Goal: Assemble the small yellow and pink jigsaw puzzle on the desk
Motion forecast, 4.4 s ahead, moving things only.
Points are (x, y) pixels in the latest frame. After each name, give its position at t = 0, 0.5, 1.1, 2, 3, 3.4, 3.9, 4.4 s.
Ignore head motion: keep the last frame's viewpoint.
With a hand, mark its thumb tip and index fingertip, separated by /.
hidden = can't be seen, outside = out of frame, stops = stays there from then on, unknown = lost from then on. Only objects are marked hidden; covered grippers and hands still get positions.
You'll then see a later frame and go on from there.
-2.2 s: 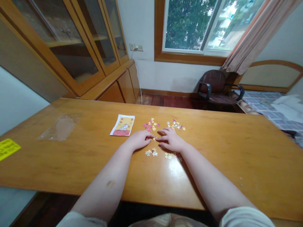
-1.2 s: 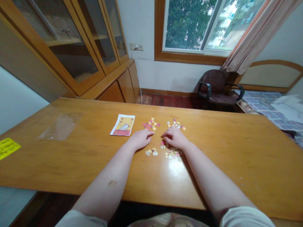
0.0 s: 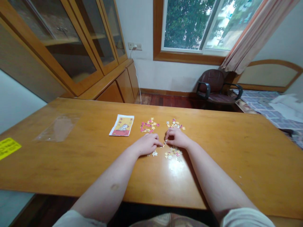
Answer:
yellow and white jigsaw piece: (163, 145) (160, 139) hidden hidden hidden hidden hidden hidden
yellow jigsaw piece: hidden hidden (150, 151) (150, 151) (150, 151) (150, 151) (151, 150) (155, 139)
yellow jigsaw piece: hidden hidden hidden (148, 154) (148, 147) (156, 141) (157, 142) hidden
left hand: (156, 145)/(163, 146) (152, 139)/(158, 140) (152, 140)/(159, 139) (151, 137)/(153, 139) (147, 150)/(148, 147) (154, 140)/(153, 140) (151, 151)/(150, 145) (154, 141)/(155, 140)
right hand: (166, 142)/(166, 141) (165, 139)/(162, 139) (162, 142)/(160, 142) (163, 138)/(163, 138) (158, 143)/(158, 143) (156, 142)/(157, 141) (161, 141)/(158, 141) (170, 131)/(173, 137)

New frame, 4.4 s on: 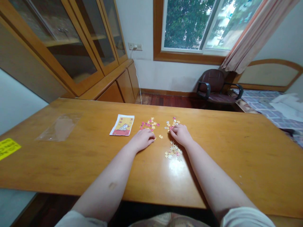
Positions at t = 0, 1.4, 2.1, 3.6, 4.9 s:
left hand: (154, 140)/(155, 140) (164, 149)/(169, 150) (165, 147)/(167, 144) (166, 155)/(166, 150) (170, 155)/(171, 153)
right hand: (170, 130)/(172, 136) (177, 137)/(176, 138) (174, 142)/(174, 143) (174, 143)/(173, 143) (175, 149)/(171, 148)

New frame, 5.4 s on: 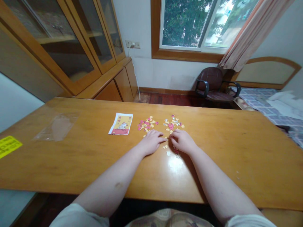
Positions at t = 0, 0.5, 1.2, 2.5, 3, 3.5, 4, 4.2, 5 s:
yellow jigsaw piece: hidden hidden hidden hidden (166, 139) (166, 139) (164, 137) (160, 132) hidden
left hand: (160, 141)/(166, 141) (156, 136)/(160, 137) (165, 144)/(164, 145) (158, 137)/(162, 139) (167, 142)/(164, 142) (164, 141)/(163, 143) (162, 138)/(162, 141) (159, 134)/(158, 137) (157, 136)/(157, 137)
right hand: (171, 138)/(168, 139) (171, 139)/(169, 137) (178, 150)/(175, 146) (177, 144)/(176, 144) (167, 137)/(169, 138) (168, 138)/(170, 138) (167, 139)/(166, 138) (164, 145)/(163, 146) (182, 134)/(180, 135)

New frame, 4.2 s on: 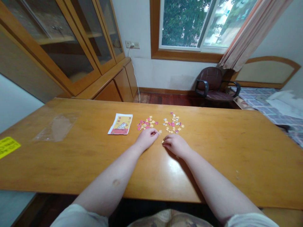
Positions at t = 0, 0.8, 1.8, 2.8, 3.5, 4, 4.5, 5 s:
left hand: (159, 134)/(158, 137) (157, 136)/(157, 137) (155, 131)/(155, 134) (153, 129)/(153, 132) (150, 127)/(151, 129) (145, 125)/(147, 127) (145, 124)/(146, 126) (144, 124)/(146, 124)
right hand: (164, 145)/(163, 146) (181, 134)/(179, 135) (179, 157)/(176, 156) (184, 139)/(182, 139) (164, 143)/(162, 137) (160, 130)/(159, 121) (175, 127)/(183, 116) (172, 123)/(178, 111)

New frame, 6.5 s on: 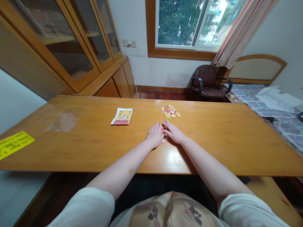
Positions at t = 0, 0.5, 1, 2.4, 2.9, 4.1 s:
left hand: (163, 132)/(161, 124) (150, 125)/(156, 125) (150, 126)/(156, 127) (146, 124)/(149, 125) (152, 128)/(157, 127) (155, 132)/(157, 135)
right hand: (164, 131)/(163, 123) (173, 123)/(169, 121) (170, 124)/(168, 122) (176, 124)/(175, 128) (173, 128)/(173, 131) (178, 133)/(179, 133)

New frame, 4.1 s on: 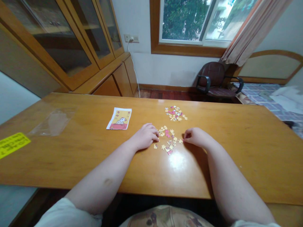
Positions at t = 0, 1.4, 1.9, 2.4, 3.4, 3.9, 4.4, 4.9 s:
pile of yellow and pink jigsaw pieces: (168, 139) (167, 136) (166, 135) (166, 136) (165, 131) stops
pink jigsaw piece: (168, 134) (168, 134) (165, 137) (162, 142) (156, 143) stops
left hand: (157, 139)/(160, 143) (154, 137)/(163, 135) (152, 134)/(160, 128) (156, 138)/(161, 141) (158, 144)/(167, 146) (147, 126)/(151, 126) (150, 128)/(156, 125) (150, 129)/(155, 127)
right hand: (185, 141)/(186, 141) (173, 136)/(171, 131) (167, 144)/(164, 138) (174, 140)/(170, 139) (170, 149)/(169, 151) (175, 131)/(173, 127) (191, 134)/(192, 139) (186, 151)/(186, 151)

